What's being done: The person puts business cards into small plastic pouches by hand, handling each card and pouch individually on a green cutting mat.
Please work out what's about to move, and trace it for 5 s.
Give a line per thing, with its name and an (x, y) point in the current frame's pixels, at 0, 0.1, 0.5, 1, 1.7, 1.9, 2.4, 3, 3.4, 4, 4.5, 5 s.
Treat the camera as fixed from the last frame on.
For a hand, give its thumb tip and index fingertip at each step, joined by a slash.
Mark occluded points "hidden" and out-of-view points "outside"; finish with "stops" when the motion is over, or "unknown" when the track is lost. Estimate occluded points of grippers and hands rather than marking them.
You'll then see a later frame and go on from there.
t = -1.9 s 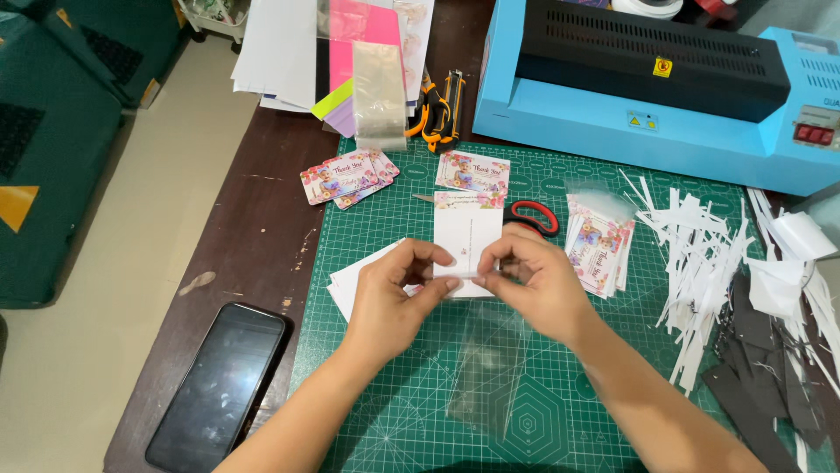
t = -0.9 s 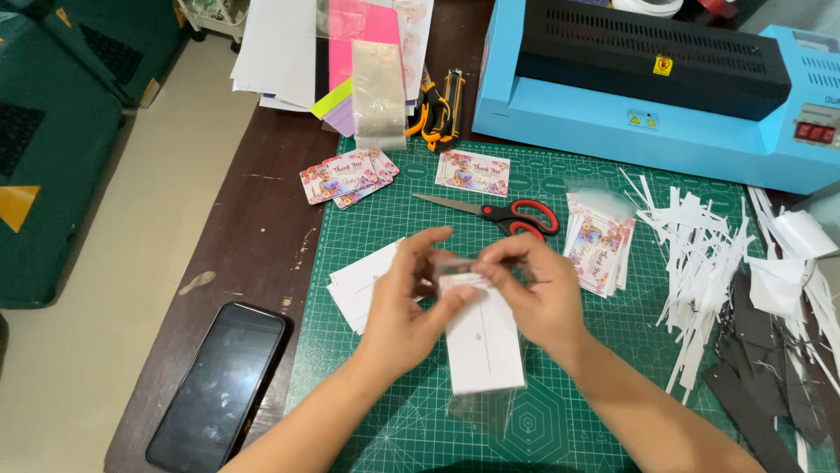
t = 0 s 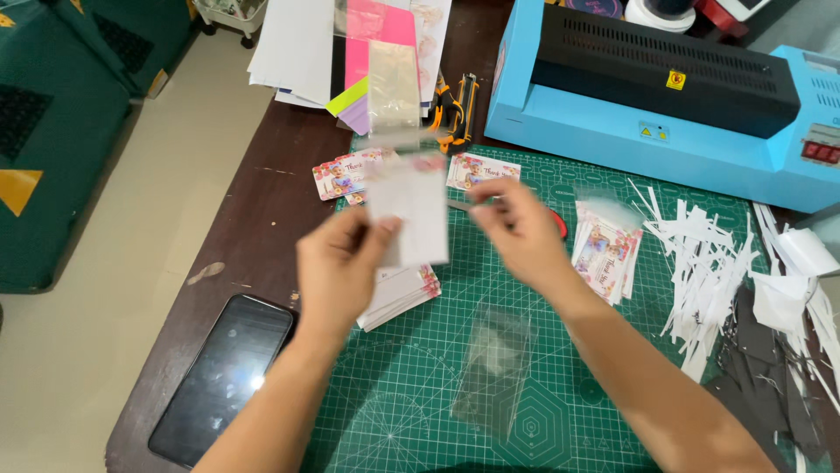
white card with floral border: (408, 210) (362, 186) (348, 178) (354, 183) (351, 179) (345, 178) (310, 175) (411, 218) (449, 249) (455, 252) (458, 261) (468, 260)
clear plastic pouch: (407, 201) (357, 176) (342, 167) (350, 173) (345, 168) (339, 166) (303, 167) (414, 206) (456, 240) (463, 243) (468, 248) (475, 249)
floral thank-you card: (344, 175) hidden hidden hidden hidden hidden (359, 170) (458, 229) (534, 183) (513, 200) (480, 232) (478, 250)
left hand: (394, 221)/(393, 226) (352, 198)/(352, 206) (339, 191)/(339, 202) (345, 194)/(345, 205) (339, 192)/(342, 202) (337, 190)/(338, 200) (295, 192)/(311, 194) (392, 215)/(399, 221) (429, 247)/(426, 258) (435, 246)/(434, 260) (442, 246)/(444, 261) (449, 256)/(453, 269)
right hand: (478, 209)/(475, 189) (434, 217)/(427, 207) (359, 185)/(356, 165) (371, 198)/(369, 174) (368, 185)/(370, 157) (368, 183)/(370, 154) (376, 191)/(369, 155) (466, 214)/(463, 173) (570, 178)/(582, 161) (560, 191)/(568, 180) (557, 196)/(527, 206) (514, 227)/(502, 216)

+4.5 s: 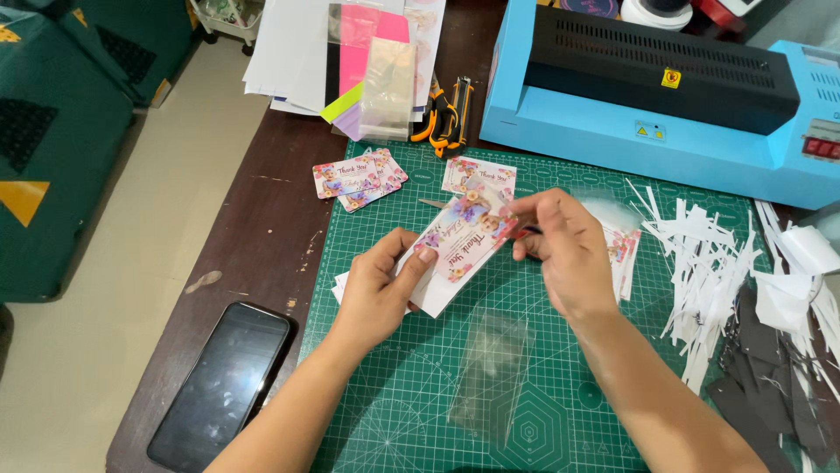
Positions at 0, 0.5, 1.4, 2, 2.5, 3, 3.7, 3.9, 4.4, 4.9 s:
clear plastic pouch: (455, 254) (465, 254) (461, 257) (462, 255) (626, 233) (606, 259) stops
floral thank-you card: (469, 236) (466, 256) (460, 262) (460, 261) (623, 240) (606, 265) stops
clear plastic pouch: (490, 374) (490, 374) (490, 374) (490, 374) (490, 374) (488, 369) (469, 301) (425, 235) (304, 183) (347, 204)
white card with floral border: (362, 288) (362, 288) (362, 288) (362, 288) (362, 288) (362, 288) (362, 288) (362, 288) (362, 288) (362, 259)
left hand: (430, 251)/(433, 267) (438, 261)/(443, 274) (441, 264)/(448, 273) (438, 262)/(446, 268) (402, 264)/(387, 238) (474, 342)/(460, 297) (451, 300)/(453, 300) (408, 237)/(417, 241) (293, 197)/(309, 190) (327, 198)/(338, 200)
right hand: (545, 199)/(516, 209) (502, 231)/(490, 220) (498, 247)/(494, 236) (495, 261)/(488, 246) (666, 212)/(655, 206) (489, 360)/(508, 300) (521, 321)/(500, 265) (496, 305)/(477, 274) (434, 300)/(427, 281) (414, 264)/(415, 245)

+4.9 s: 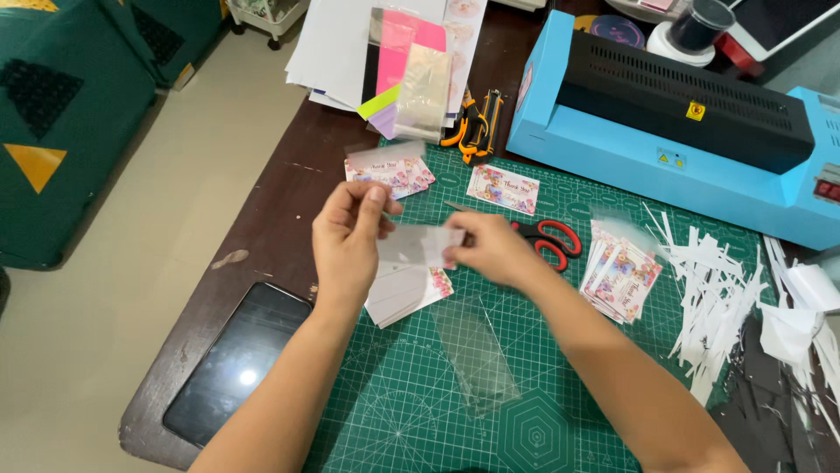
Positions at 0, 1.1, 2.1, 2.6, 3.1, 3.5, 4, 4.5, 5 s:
clear plastic pouch: (387, 197) (490, 262) (497, 278) (501, 290) (501, 288) (509, 278) (506, 279) (506, 283) (521, 325)
white card with floral border: (417, 246) (577, 231) (555, 256) (550, 263) (520, 232) (517, 228) (512, 237) (515, 243) (532, 316)
left hand: (376, 188)/(385, 191) (477, 276)/(475, 282) (482, 286)/(485, 292) (487, 287)/(487, 292) (470, 266)/(475, 245) (480, 267)/(482, 225) (489, 262)/(476, 261) (489, 258)/(478, 261) (485, 266)/(481, 270)
right hand: (440, 263)/(443, 245) (612, 233)/(603, 221) (586, 250)/(573, 250) (576, 256)/(562, 252) (558, 227)/(524, 223) (520, 251)/(525, 244) (516, 266)/(513, 265) stops

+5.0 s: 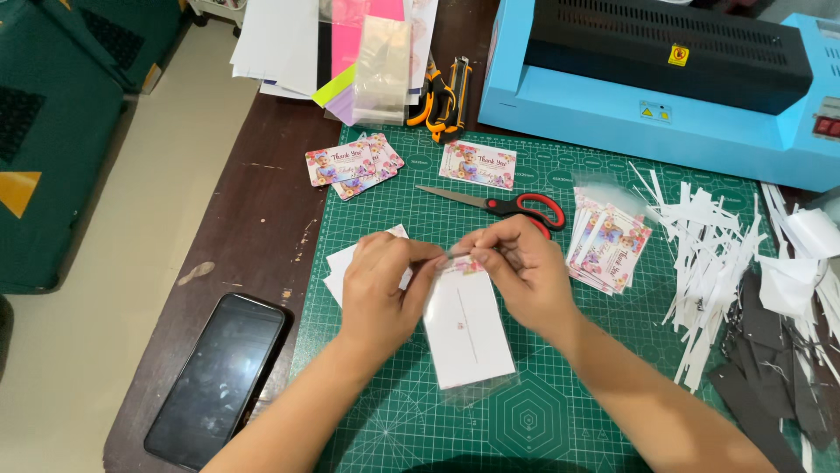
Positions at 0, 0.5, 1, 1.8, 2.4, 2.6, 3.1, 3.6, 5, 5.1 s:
clear plastic pouch: (470, 326) (494, 283) (491, 284) (390, 211) (459, 268) (463, 277) (463, 279) (469, 263) (476, 263) (476, 265)
white card with floral border: (467, 322) (493, 287) (491, 293) (390, 225) (457, 281) (460, 288) (458, 292) (461, 282) (471, 273) (471, 276)
floral thank-you card: (340, 163) (340, 163) (340, 163) (433, 178) (509, 190) (512, 191) (498, 235) (489, 235) (478, 265) (477, 269)
left hand: (444, 256)/(441, 261) (487, 292)/(480, 301) (471, 279)/(469, 291) (364, 214)/(363, 229) (435, 265)/(431, 274) (439, 272)/(433, 283) (451, 269)/(449, 280) (467, 296)/(463, 280) (469, 282)/(473, 279) (468, 284)/(474, 278)
right hand: (477, 252)/(481, 252) (525, 224)/(530, 223) (526, 219)/(529, 216) (315, 174)/(295, 145) (550, 187)/(555, 156) (550, 188)/(556, 162) (531, 218)/(529, 194) (525, 215)/(527, 196) (509, 230)/(496, 224) (503, 241)/(491, 237)

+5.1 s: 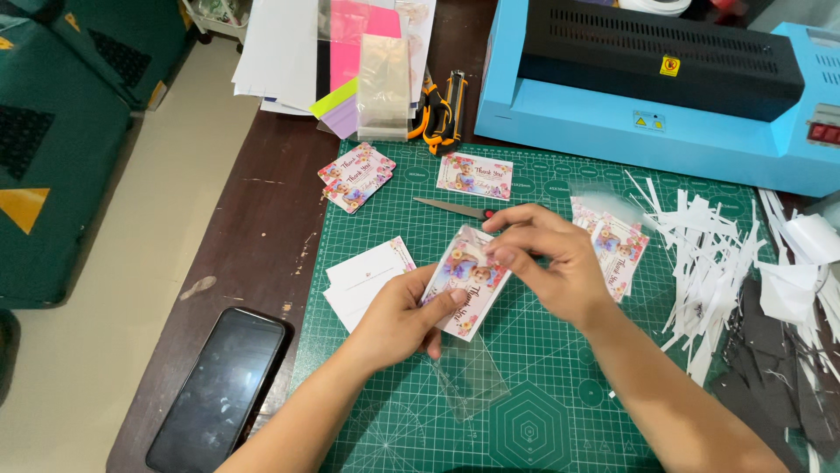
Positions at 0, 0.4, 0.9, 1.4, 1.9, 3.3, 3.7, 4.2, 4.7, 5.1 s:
clear plastic pouch: (469, 276) (472, 272) (475, 273) (471, 269) (541, 253) (615, 264) stops
floral thank-you card: (469, 280) (470, 280) (474, 280) (470, 279) (536, 262) (615, 270) stops
clear plastic pouch: (469, 369) (469, 369) (469, 369) (469, 369) (469, 369) (328, 188) (379, 212) (454, 247) (443, 245) (446, 246)
white card with floral border: (369, 273) (369, 273) (369, 273) (369, 273) (369, 273) (369, 273) (385, 263) (518, 197) (579, 268) (541, 224)
left hand: (461, 295)/(468, 289) (462, 294)/(468, 282) (464, 293)/(462, 297) (462, 291)/(463, 295) (444, 276)/(449, 255) (349, 216)/(339, 195) (361, 217)/(379, 223) (438, 267)/(438, 265) (425, 257)/(425, 269) (428, 261)/(428, 273)
right hand: (494, 252)/(482, 249) (489, 265)/(488, 254) (529, 220)/(500, 248) (496, 269)/(485, 259) (574, 239)/(560, 232) (388, 261)/(405, 225) (421, 258)/(417, 234) (554, 184)/(553, 178) (587, 206)/(570, 222) (581, 212)/(563, 206)

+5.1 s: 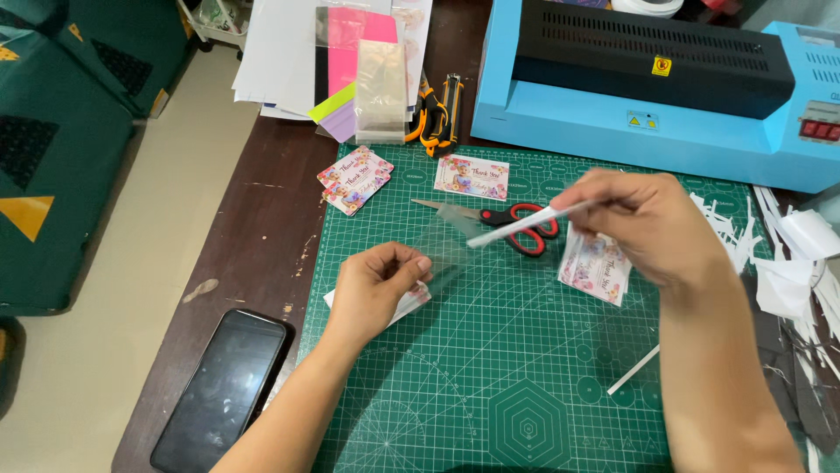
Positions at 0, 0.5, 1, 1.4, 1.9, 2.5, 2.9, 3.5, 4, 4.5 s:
clear plastic pouch: (444, 247) (446, 257) (448, 315) (423, 300) (438, 282) (425, 308) (437, 292) (450, 289) (450, 282) (286, 208)
white card with floral border: (532, 222) (506, 220) (497, 271) (427, 225) (428, 249) (422, 304) (431, 296) (442, 300) (437, 299) (266, 227)
left hand: (426, 262)/(426, 273) (428, 264)/(433, 268) (446, 277)/(466, 284) (424, 265)/(416, 226) (433, 266)/(433, 256) (424, 255)/(425, 259) (450, 284)/(416, 228) (455, 276)/(448, 285) (451, 277)/(443, 296) (294, 196)/(303, 223)
right hand: (575, 212)/(557, 206) (548, 215)/(545, 218) (511, 240)/(491, 232) (475, 243)/(468, 229) (468, 248)/(462, 209) (467, 254)/(450, 247) (469, 255)/(462, 240) (475, 241)/(474, 248) (489, 219)/(470, 249) (385, 186)/(341, 161)

